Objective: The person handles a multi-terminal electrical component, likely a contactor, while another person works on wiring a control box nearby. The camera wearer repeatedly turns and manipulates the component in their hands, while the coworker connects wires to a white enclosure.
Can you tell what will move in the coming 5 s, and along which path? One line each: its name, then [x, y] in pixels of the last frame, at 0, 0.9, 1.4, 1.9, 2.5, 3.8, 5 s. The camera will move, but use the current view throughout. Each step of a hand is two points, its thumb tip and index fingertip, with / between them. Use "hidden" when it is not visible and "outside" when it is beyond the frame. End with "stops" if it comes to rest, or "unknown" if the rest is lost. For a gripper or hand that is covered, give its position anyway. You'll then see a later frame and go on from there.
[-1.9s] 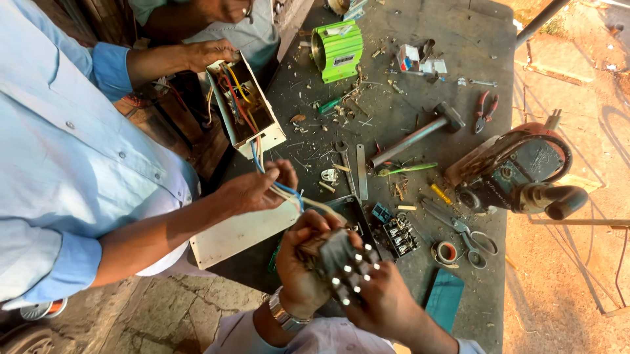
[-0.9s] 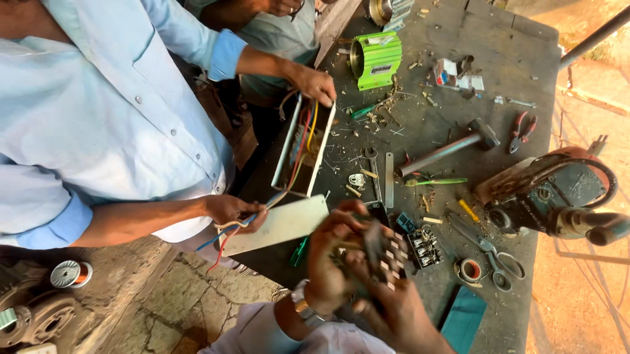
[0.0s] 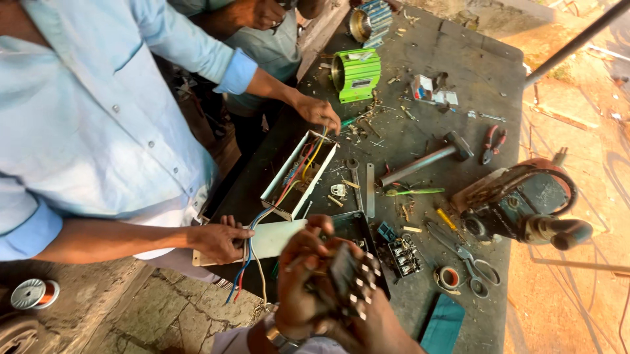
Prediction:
black multi-terminal contactor: [345, 278] [348, 283] [338, 280] [323, 260] [337, 266] [351, 265] [351, 265]
left hand: [310, 254]/[320, 250] [307, 251]/[315, 247] [299, 249]/[309, 245] [287, 234]/[298, 232] [296, 233]/[308, 231] [312, 238]/[330, 235] [309, 248]/[325, 234]
right hand: [318, 327]/[321, 276] [319, 322]/[320, 282] [306, 335]/[308, 273] [304, 326]/[303, 264] [304, 319]/[308, 259] [329, 325]/[330, 268] [327, 325]/[328, 270]

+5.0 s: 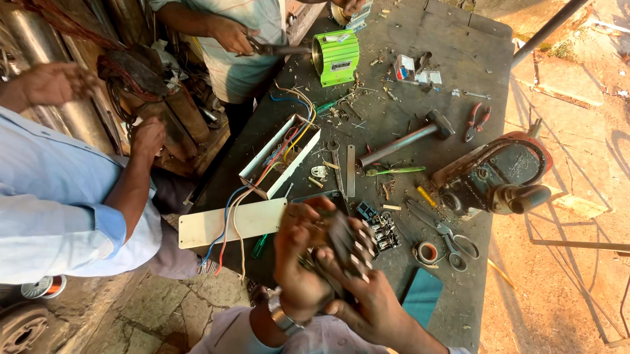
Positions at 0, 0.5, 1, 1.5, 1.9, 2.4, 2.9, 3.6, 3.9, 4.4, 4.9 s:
black multi-terminal contactor: [345, 246] [352, 260] [322, 233] [335, 240] [317, 237] [345, 250] [315, 233] [318, 248] [336, 256] [321, 242] [334, 245]
left hand: [301, 231]/[317, 216] [303, 232]/[320, 228] [283, 218]/[303, 214] [288, 214]/[305, 213] [282, 217]/[302, 218] [293, 221]/[309, 218] [284, 217]/[298, 215] [277, 221]/[290, 216] [288, 222]/[303, 218] [286, 220]/[298, 218] [294, 221]/[308, 220]
right hand: [324, 306]/[324, 252] [325, 310]/[325, 261] [319, 305]/[316, 253] [313, 301]/[314, 249] [309, 302]/[315, 263] [313, 304]/[317, 253] [310, 315]/[313, 269] [304, 313]/[307, 267] [307, 313]/[311, 259] [310, 308]/[313, 258] [318, 304]/[323, 264]

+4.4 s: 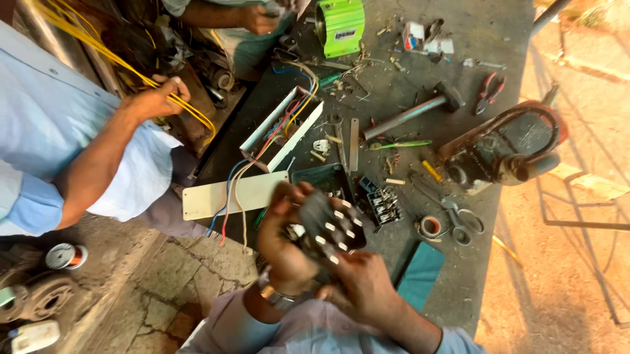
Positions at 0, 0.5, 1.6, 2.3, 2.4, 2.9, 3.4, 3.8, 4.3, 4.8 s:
black multi-terminal contactor: [323, 224] [337, 227] [338, 234] [334, 237] [343, 246] [328, 239] [341, 246] [348, 250] [348, 237] [317, 219]
left hand: [286, 202]/[299, 200] [295, 203]/[310, 201] [294, 210]/[307, 210] [288, 215]/[304, 212] [291, 218]/[307, 215] [287, 217]/[303, 213] [295, 226]/[306, 213] [305, 226]/[311, 220] [327, 239]/[320, 213] [273, 199]/[286, 196]
right hand: [312, 290]/[315, 240] [320, 285]/[325, 246] [321, 270]/[317, 237] [331, 289]/[323, 262] [332, 287]/[320, 255] [324, 282]/[310, 246] [323, 281]/[312, 249] [326, 277]/[317, 248] [334, 278]/[325, 243] [356, 264]/[349, 245]

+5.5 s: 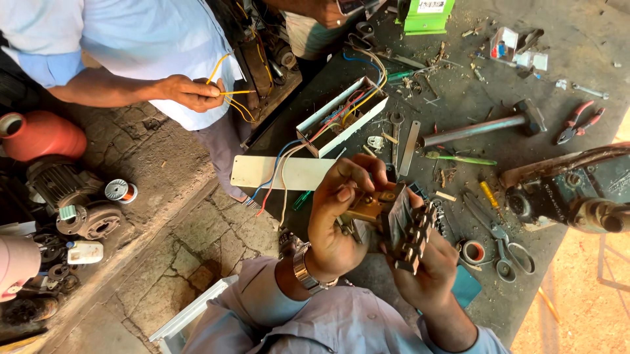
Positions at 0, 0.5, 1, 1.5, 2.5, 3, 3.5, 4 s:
black multi-terminal contactor: [396, 224] [428, 303] [414, 233] [410, 232] [408, 235] [407, 224] [404, 219] [401, 220]
left hand: [345, 187]/[366, 189] [392, 301]/[399, 263] [367, 195]/[381, 197] [368, 210]/[378, 201] [368, 213]/[378, 202] [366, 203]/[378, 193] [355, 191]/[376, 180] [351, 173]/[377, 172]
right hand: [387, 243]/[389, 232] [415, 261]/[431, 242] [394, 251]/[410, 229] [385, 252]/[395, 228] [385, 246]/[404, 213] [384, 239]/[402, 214] [382, 242]/[389, 226] [388, 243]/[389, 233]

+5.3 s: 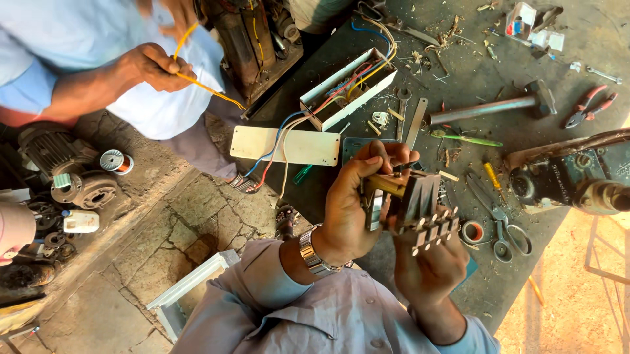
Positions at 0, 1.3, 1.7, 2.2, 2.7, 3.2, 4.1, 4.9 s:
left hand: [373, 157]/[380, 172] [373, 159]/[381, 171] [370, 156]/[377, 170] [374, 157]/[382, 172] [368, 156]/[378, 168] [361, 164]/[373, 173] [355, 176]/[366, 181] [360, 182]/[373, 188]
right hand: [396, 222]/[400, 217] [386, 221]/[389, 221] [398, 222]/[405, 218] [383, 220]/[381, 218] [398, 220]/[399, 220] [386, 219]/[384, 219] [384, 221]/[383, 211] [394, 225]/[393, 216]

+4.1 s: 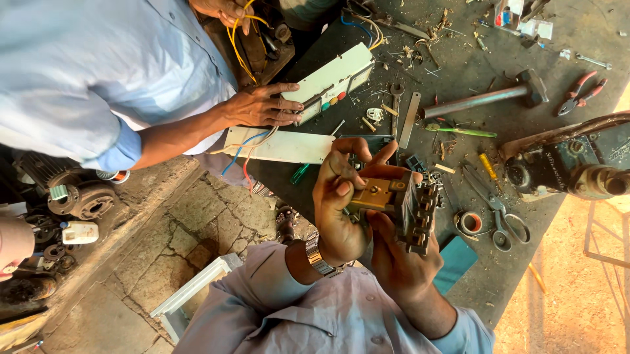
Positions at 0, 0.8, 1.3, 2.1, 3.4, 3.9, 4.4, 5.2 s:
black multi-terminal contactor: [398, 205] [402, 204] [402, 205] [401, 203] [399, 201] [401, 198] [405, 203] [366, 219]
left hand: [345, 176]/[356, 181] [349, 183]/[363, 187] [355, 182]/[364, 182] [363, 182]/[365, 146] [367, 182]/[374, 163] [372, 180]/[381, 173] [374, 181]/[382, 176] [353, 200]/[358, 199]
right hand: [377, 220]/[375, 210] [388, 223]/[386, 215] [388, 224]/[387, 216] [373, 215]/[381, 199] [382, 216]/[384, 207] [382, 224]/[384, 206] [379, 233]/[381, 208] [416, 223]/[415, 193]

